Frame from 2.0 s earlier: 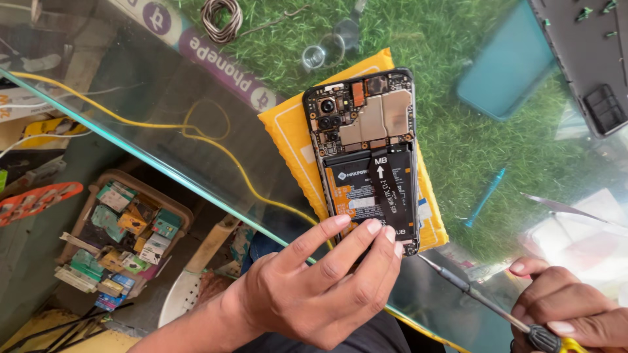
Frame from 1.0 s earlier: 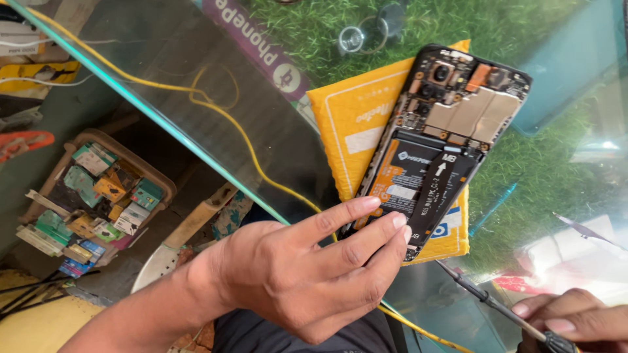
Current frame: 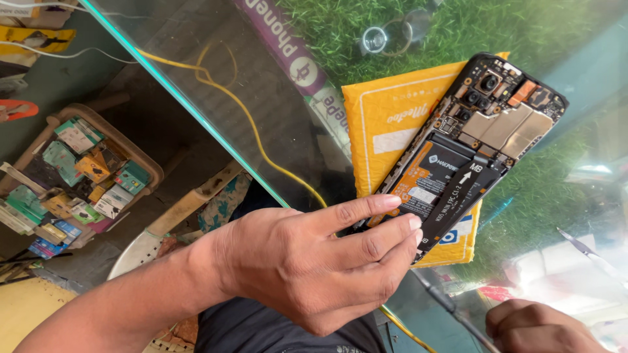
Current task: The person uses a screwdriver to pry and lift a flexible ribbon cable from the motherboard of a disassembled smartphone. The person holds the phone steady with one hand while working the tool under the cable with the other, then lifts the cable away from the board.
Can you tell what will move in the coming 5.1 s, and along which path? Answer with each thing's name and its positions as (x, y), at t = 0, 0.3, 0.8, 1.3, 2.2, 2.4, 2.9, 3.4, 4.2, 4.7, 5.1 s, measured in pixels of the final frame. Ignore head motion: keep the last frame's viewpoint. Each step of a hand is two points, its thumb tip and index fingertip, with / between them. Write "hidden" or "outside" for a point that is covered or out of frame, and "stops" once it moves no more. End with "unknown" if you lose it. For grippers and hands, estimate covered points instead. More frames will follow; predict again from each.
opened smartphone with exposed circuit board: (463, 160) (456, 153) (452, 151) (449, 152) (450, 151) (450, 151) (449, 148) (449, 147) (446, 146) (457, 154) (466, 166)
soldering iron with yellow and red handle: (481, 336) (482, 326) (482, 325) (481, 328) (480, 325) (480, 327) (480, 325) (479, 324) (478, 325) (487, 333) (520, 351)
left hand: (374, 278)/(386, 252) (375, 264)/(389, 237) (371, 259)/(385, 231) (369, 257)/(384, 231) (370, 257)/(381, 230) (369, 256)/(380, 231) (369, 250)/(382, 225) (368, 250)/(381, 225) (364, 250)/(379, 224) (370, 266)/(382, 242) (385, 278)/(404, 257)
right hand: outside (507, 344)/(512, 342) (504, 341)/(511, 338) (500, 339)/(508, 340) (494, 333)/(505, 339) (493, 334)/(503, 339) (494, 331)/(505, 338) (492, 330)/(504, 335) (491, 335)/(499, 335) (501, 346)/(511, 344) outside

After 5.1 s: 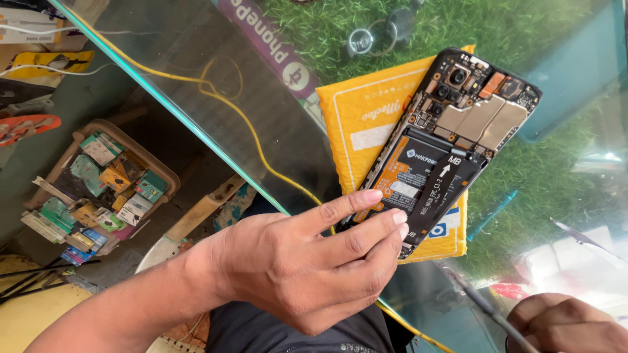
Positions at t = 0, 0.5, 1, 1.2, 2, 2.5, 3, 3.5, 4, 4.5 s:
soldering iron with yellow and red handle: (520, 340) outside (474, 345) (478, 343) (478, 341) (478, 340) (478, 340) (477, 339) (478, 339) (484, 345)
left hand: (365, 271)/(383, 249) (364, 276)/(374, 254) (358, 267)/(367, 242) (357, 265)/(366, 240) (356, 267)/(366, 238) (356, 267)/(366, 236) (355, 266)/(366, 236) (355, 268)/(367, 239) (352, 268)/(365, 240) (360, 267)/(371, 246)
right hand: outside outside/(530, 346) (484, 351)/(489, 339) outside/(491, 341) outside/(493, 336) (485, 352)/(491, 334) (486, 352)/(489, 335) (486, 350)/(489, 335) (488, 349)/(491, 332) (474, 351)/(491, 332)

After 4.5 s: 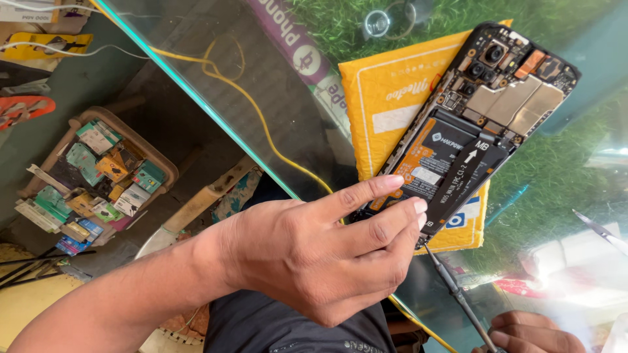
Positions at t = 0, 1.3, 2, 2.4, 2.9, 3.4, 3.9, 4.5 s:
opened smartphone with exposed circuit board: (468, 134) hidden (471, 137) (489, 146) (488, 142) (484, 134) stops
soldering iron with yellow and red handle: (490, 343) (491, 345) (523, 349) outside outside (500, 345) stops
right hand: (479, 349)/(497, 330) (477, 336)/(501, 328) (507, 330)/(522, 330) (526, 342)/(557, 345) (485, 349)/outside (473, 341)/(517, 343) (485, 343)/(517, 338) (478, 337)/(519, 336)

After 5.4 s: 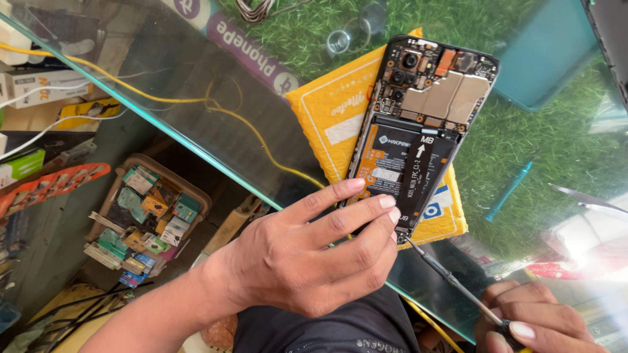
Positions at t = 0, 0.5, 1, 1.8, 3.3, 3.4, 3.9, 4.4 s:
soldering iron with yellow and red handle: (507, 330) (500, 326) (514, 331) (491, 330) (493, 331) (496, 332) (550, 343) outside
left hand: (378, 259)/(387, 245) (377, 256)/(386, 243) (379, 257)/(392, 241) (379, 252)/(392, 240) (380, 253)/(394, 239) (379, 252)/(393, 239) (379, 256)/(397, 239) (383, 265)/(402, 243)
right hand: (485, 321)/(523, 325) (480, 319)/(516, 318) (490, 322)/(532, 323) (472, 327)/(507, 326) (477, 325)/(510, 324) (479, 326)/(514, 325) (534, 332)/(573, 344) (505, 343)/outside

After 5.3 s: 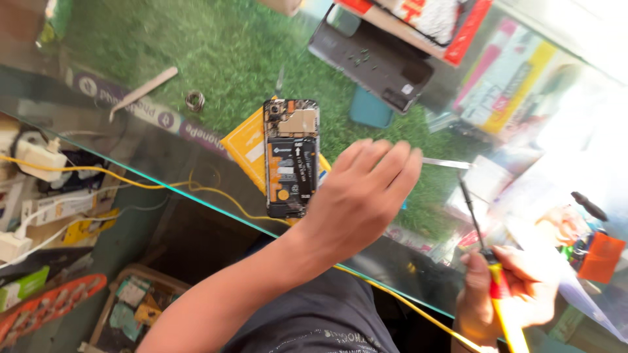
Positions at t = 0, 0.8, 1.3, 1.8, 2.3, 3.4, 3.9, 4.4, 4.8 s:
soldering iron with yellow and red handle: (491, 263) (468, 274) (472, 279) (486, 265) (476, 287) (492, 259) (492, 273) (492, 265) (486, 278)
thin flat metal blade tool: (430, 161) (427, 173) (427, 171) (428, 174) stops
left hand: (394, 190)/(405, 159) (441, 184)/(440, 188) (437, 187)/(438, 193) (437, 189)/(439, 197) (439, 190)/(440, 197) (432, 194)/(438, 200) (436, 193)/(442, 200) (435, 194)/(443, 201) (432, 196)/(440, 203)
right hand: (479, 254)/(504, 257) (453, 268)/(470, 259) (459, 274)/(477, 264) (471, 249)/(486, 249) (464, 279)/(479, 268) (474, 253)/(494, 257) (478, 253)/(494, 260) (477, 253)/(499, 261) (478, 276)/(491, 267)

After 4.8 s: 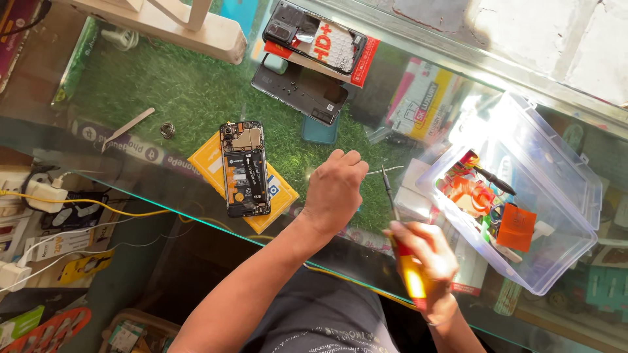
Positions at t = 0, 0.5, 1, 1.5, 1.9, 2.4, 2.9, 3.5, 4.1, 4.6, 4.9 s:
soldering iron with yellow and red handle: (402, 240) (397, 235) (406, 238) (414, 234) (405, 238) (410, 241) (407, 240) (410, 242) (427, 228) (420, 225) (422, 231)
right hand: (400, 242)/(401, 227) (402, 254)/(389, 231) (405, 251)/(396, 225) (400, 227)/(414, 218) (403, 243)/(399, 224) (411, 255)/(398, 226) (415, 254)/(393, 231) (424, 261)/(400, 238) (419, 220)/(429, 221) (413, 218)/(423, 223) (412, 217)/(421, 226)

